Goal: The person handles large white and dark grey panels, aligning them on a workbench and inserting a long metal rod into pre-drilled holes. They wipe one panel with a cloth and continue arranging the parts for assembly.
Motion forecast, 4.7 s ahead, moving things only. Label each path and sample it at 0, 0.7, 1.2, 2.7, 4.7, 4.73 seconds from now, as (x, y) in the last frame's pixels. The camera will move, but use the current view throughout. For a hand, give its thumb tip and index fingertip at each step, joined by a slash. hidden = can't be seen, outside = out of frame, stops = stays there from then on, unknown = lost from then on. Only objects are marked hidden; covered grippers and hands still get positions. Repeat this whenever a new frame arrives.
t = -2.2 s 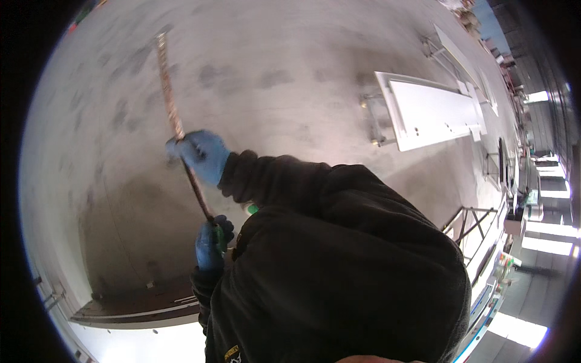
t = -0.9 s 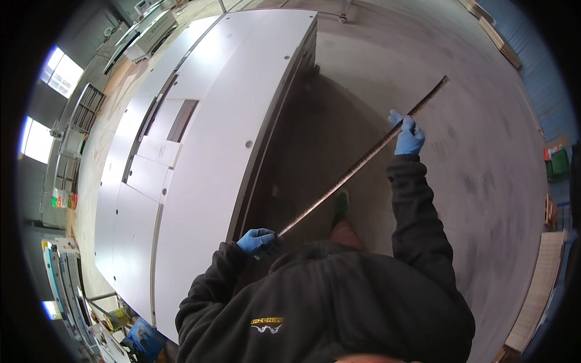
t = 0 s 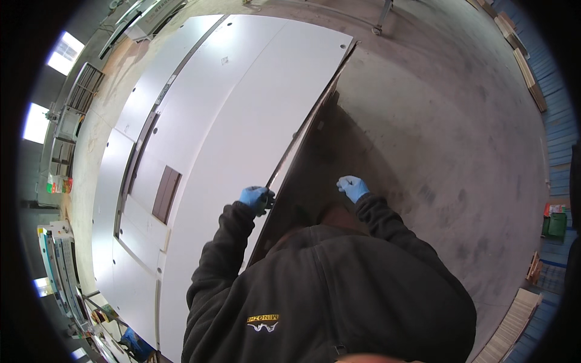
green tape measure with extended blade: (300, 132) (302, 83) (303, 93) (303, 92) (298, 92) (298, 92)
left hand: (266, 189)/(272, 196) (275, 130)/(281, 135) (276, 139)/(280, 143) (273, 138)/(278, 146) (271, 136)/(276, 140) (271, 136)/(276, 140)
right hand: (340, 180)/(339, 182) (340, 139)/(342, 145) (335, 143)/(338, 148) (340, 145)/(347, 150) stops

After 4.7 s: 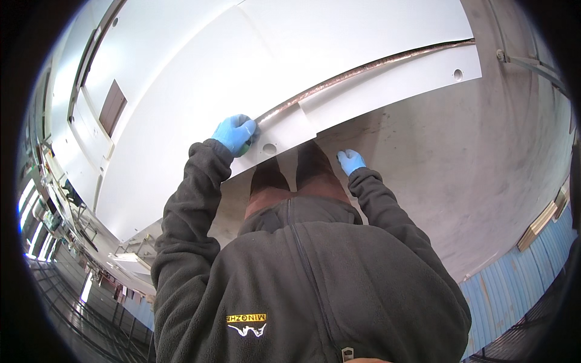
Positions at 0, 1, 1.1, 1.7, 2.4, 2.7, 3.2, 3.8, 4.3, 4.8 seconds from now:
green tape measure with extended blade: (340, 77) (343, 75) (342, 75) (342, 75) (213, 228) (154, 248) (130, 256) (129, 262) (113, 255) (103, 251)
left hand: (252, 125)/(255, 133) (254, 122)/(256, 129) (255, 121)/(257, 128) (258, 119)/(261, 124) (229, 257)/(236, 251) (217, 276)/(222, 271) (181, 277)/(182, 274) (165, 277)/(165, 275) (139, 270)/(140, 268) (123, 265)/(124, 263)
right hand: (339, 152)/(340, 155) (338, 153)/(341, 159) (338, 155)/(341, 159) (340, 159)/(342, 160) (306, 165)/(311, 168) (245, 189)/(250, 188) (161, 258)/(165, 254) (144, 270)/(147, 269) (122, 260)/(126, 260) (110, 258)/(113, 255)

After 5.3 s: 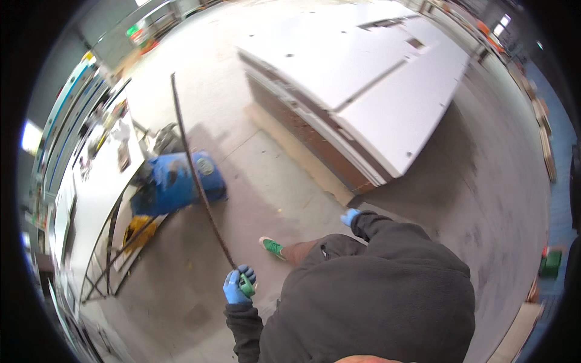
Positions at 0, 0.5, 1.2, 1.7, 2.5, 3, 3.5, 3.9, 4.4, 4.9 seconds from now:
green tape measure with extended blade: (200, 189) (139, 275) (91, 270) (78, 274) (74, 286) (81, 300) (83, 317) (77, 313) stops
left hand: (237, 272)/(245, 269) (188, 314)/(191, 308) (123, 304)/(124, 301) (103, 299)/(103, 296) (96, 314)/(97, 312) (102, 325)/(102, 322) (93, 321)/(93, 318) (83, 308)/(83, 305) (82, 305)/(82, 302) (82, 303)/(82, 301)
right hand: (337, 219)/(344, 217) (202, 219)/(208, 214) (127, 257)/(129, 255) (93, 250)/(96, 250) (100, 244)/(102, 241) (95, 276)/(98, 272) (92, 296)/(94, 294) (86, 294)/(89, 293) stops

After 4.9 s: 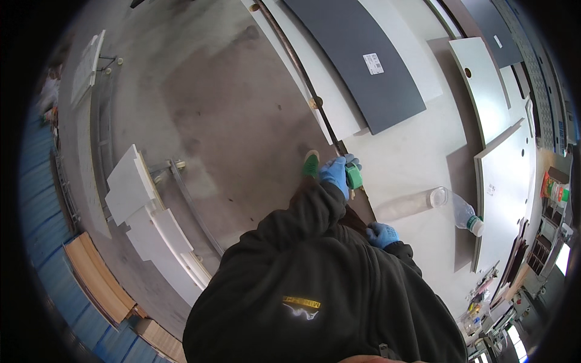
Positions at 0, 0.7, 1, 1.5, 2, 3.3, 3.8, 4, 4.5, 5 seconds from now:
green tape measure with extended blade: (306, 80) (315, 94) (316, 94) (316, 96) (317, 96) (310, 91) (310, 92) (308, 88) (310, 73) (380, 42)

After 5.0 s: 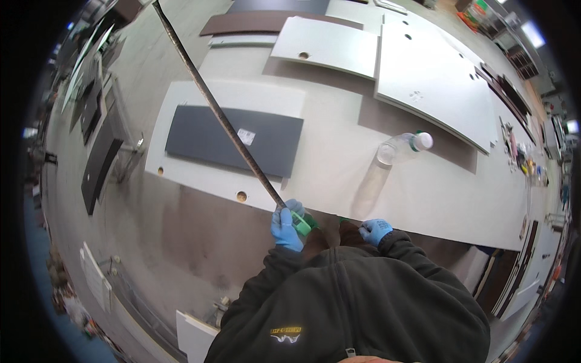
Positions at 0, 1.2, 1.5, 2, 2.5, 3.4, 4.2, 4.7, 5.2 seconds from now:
green tape measure with extended blade: (227, 125) (500, 169) (500, 153) (387, 89) (336, 84) (345, 91) (330, 108) stops
left hand: (285, 208)/(290, 202) (439, 213)/(438, 215) (427, 220)/(429, 220) (385, 215)/(389, 207) (314, 164)/(319, 161) (331, 142)/(324, 133) (176, 176)/(176, 169) (123, 144)/(127, 138) (126, 115)/(131, 114)
right hand: (361, 230)/(363, 230) (480, 186)/(472, 188) (466, 191)/(459, 192) (440, 201)/(439, 194) (371, 203)/(367, 202) (319, 201)/(317, 200) (259, 159)/(261, 153) (201, 138)/(212, 128) (198, 137)/(209, 128)

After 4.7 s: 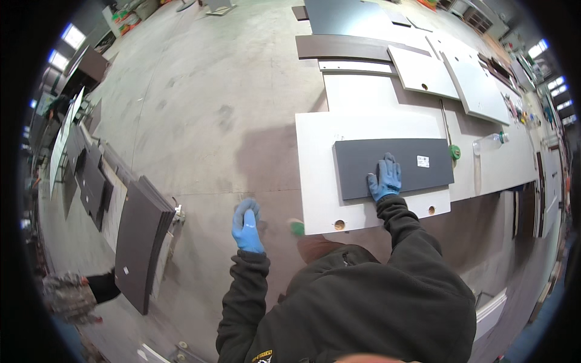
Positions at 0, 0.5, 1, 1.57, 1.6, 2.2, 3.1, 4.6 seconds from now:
large dark grey panel with hinge holes: (350, 18) (350, 18) (350, 18) (350, 18) (350, 18) (350, 18) outside (228, 87)
left hand: (249, 212)/(249, 202) (194, 173)/(198, 171) (214, 80)/(217, 80) (295, 2)/(296, 2) outside/(300, 1) (338, 11)/(329, 16) outside/(333, 2) (290, 44)/(281, 46)
right hand: (372, 174)/(382, 161) (375, 173)/(386, 161) (298, 113)/(306, 102) (306, 38)/(299, 38) (306, 38)/(300, 37) (321, 45)/(321, 47) (291, 1)/(302, 5) (172, 131)/(182, 138)

